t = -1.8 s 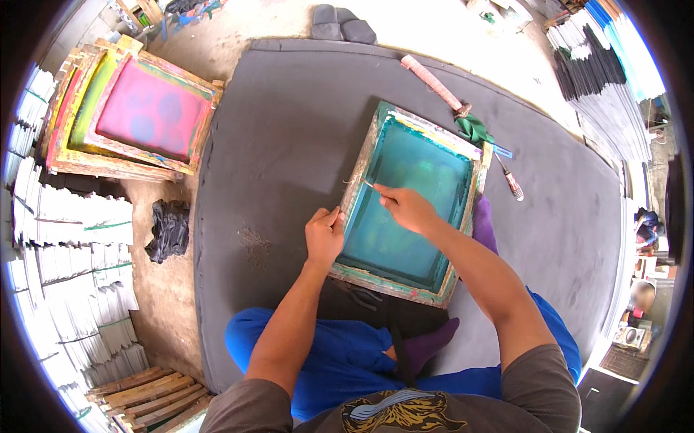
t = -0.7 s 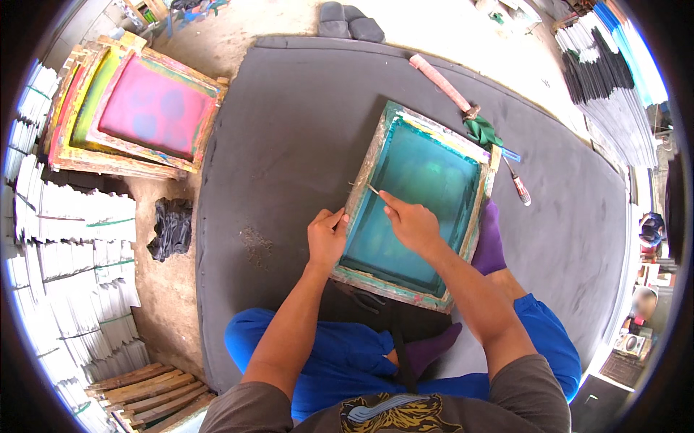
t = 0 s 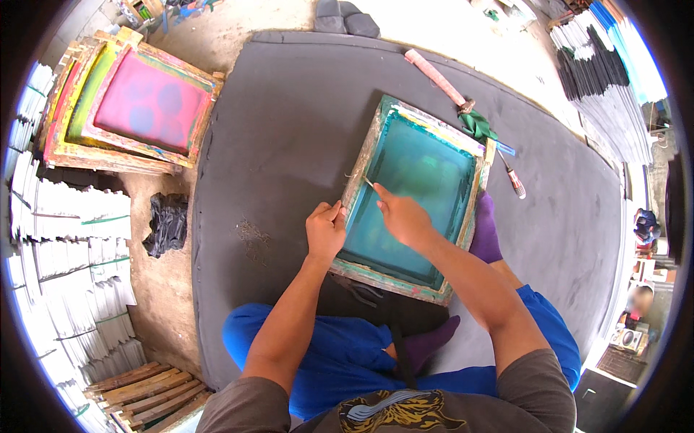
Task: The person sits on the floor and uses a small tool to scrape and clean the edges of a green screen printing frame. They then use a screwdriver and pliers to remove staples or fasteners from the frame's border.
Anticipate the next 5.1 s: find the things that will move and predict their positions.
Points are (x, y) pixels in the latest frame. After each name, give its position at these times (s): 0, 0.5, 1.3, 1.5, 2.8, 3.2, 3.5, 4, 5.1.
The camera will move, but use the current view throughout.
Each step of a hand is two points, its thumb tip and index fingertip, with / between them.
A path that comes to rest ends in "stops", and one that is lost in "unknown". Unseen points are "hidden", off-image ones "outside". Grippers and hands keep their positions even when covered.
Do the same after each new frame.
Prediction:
small red-handled screwdriver: (382, 193) (367, 183) (381, 194) (380, 192) (385, 189) (385, 187) (383, 184) (385, 188) (384, 183)
right hand: (382, 204)/(379, 187) (372, 196)/(367, 178) (383, 204)/(379, 185) (382, 205)/(378, 187) (387, 199)/(382, 181) stops

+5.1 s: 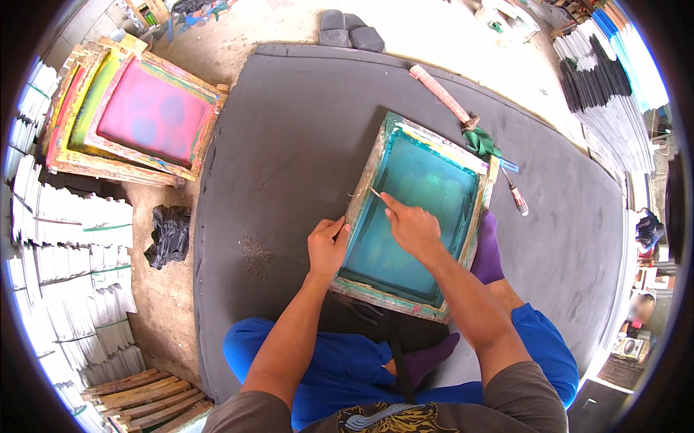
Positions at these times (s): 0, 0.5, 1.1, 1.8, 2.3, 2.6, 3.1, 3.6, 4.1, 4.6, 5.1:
small red-handled screwdriver: (387, 201) (384, 199) (388, 205) (394, 195) (390, 193) (388, 194) (394, 198) (394, 189) (392, 190) (389, 190) (392, 198)
right hand: (390, 212)/(386, 197) (386, 206)/(382, 193) (387, 210)/(383, 195) (395, 203)/(390, 187) (395, 204)/(389, 191) (391, 205)/(387, 189) (393, 202)/(387, 189) (396, 197)/(391, 184) (397, 200)/(391, 186) (391, 202)/(389, 189) (389, 199)/(386, 190)

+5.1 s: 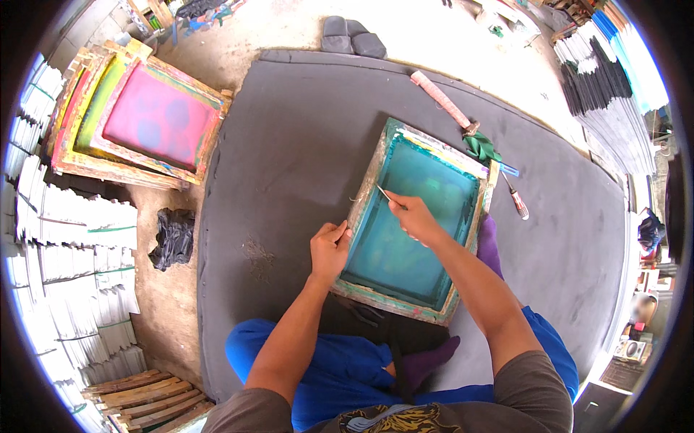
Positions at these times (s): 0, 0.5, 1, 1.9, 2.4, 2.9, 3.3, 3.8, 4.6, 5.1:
small red-handled screwdriver: (395, 202) (398, 204) (397, 191) (397, 194) (396, 201) (397, 189) (396, 186) (397, 192) (397, 199) (397, 187)
right hand: (392, 203)/(389, 194) (398, 201)/(390, 192) (405, 202)/(398, 190) (400, 202)/(394, 191) (401, 197)/(390, 193) (401, 197)/(396, 185) (399, 198)/(395, 188) (395, 193)/(392, 181) (398, 194)/(390, 187) (398, 194)/(393, 180)

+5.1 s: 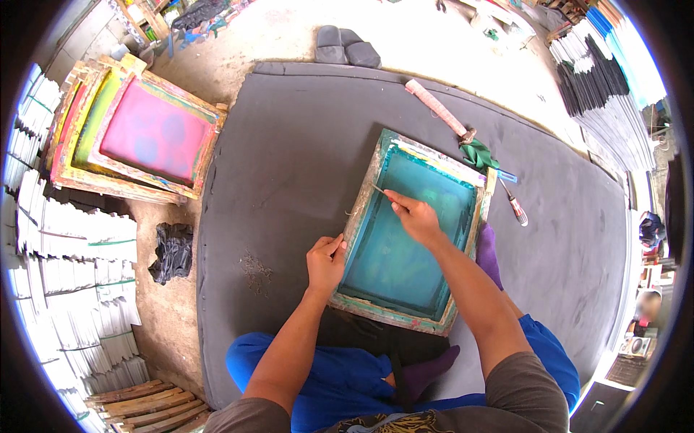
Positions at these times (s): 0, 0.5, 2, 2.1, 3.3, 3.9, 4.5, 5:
green wooden screen printing frame: (410, 231) (411, 231) (410, 231) (410, 231) (409, 256) (405, 258) stops
small red-handled screwdriver: (393, 199) (396, 202) (391, 197) (390, 196) (386, 232) (376, 238) (381, 237) (376, 240)
left hand: (344, 243)/(342, 234) (345, 241)/(343, 233) (345, 246)/(342, 235) (345, 246)/(342, 235) (353, 288)/(337, 278) (359, 255)/(349, 247) (357, 243)/(344, 236) (338, 237)/(336, 234)
right hand: (394, 206)/(389, 192) (398, 198)/(388, 194) (392, 207)/(389, 192) (391, 208)/(390, 192) (388, 239)/(385, 225) (376, 246)/(374, 231) (383, 244)/(381, 229) (380, 249)/(377, 234)

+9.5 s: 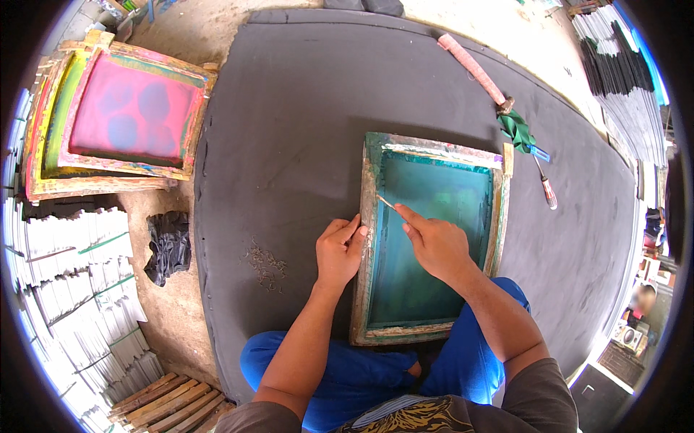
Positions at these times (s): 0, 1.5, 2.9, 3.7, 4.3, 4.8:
small red-handled screwdriver: (398, 210) (395, 210) (398, 204) (400, 208) (403, 195) (398, 194)
right hand: (408, 228)/(402, 206) (400, 225)/(396, 201) (408, 223)/(400, 199) (399, 219)/(393, 201) (408, 210)/(402, 189) (409, 213)/(400, 191)

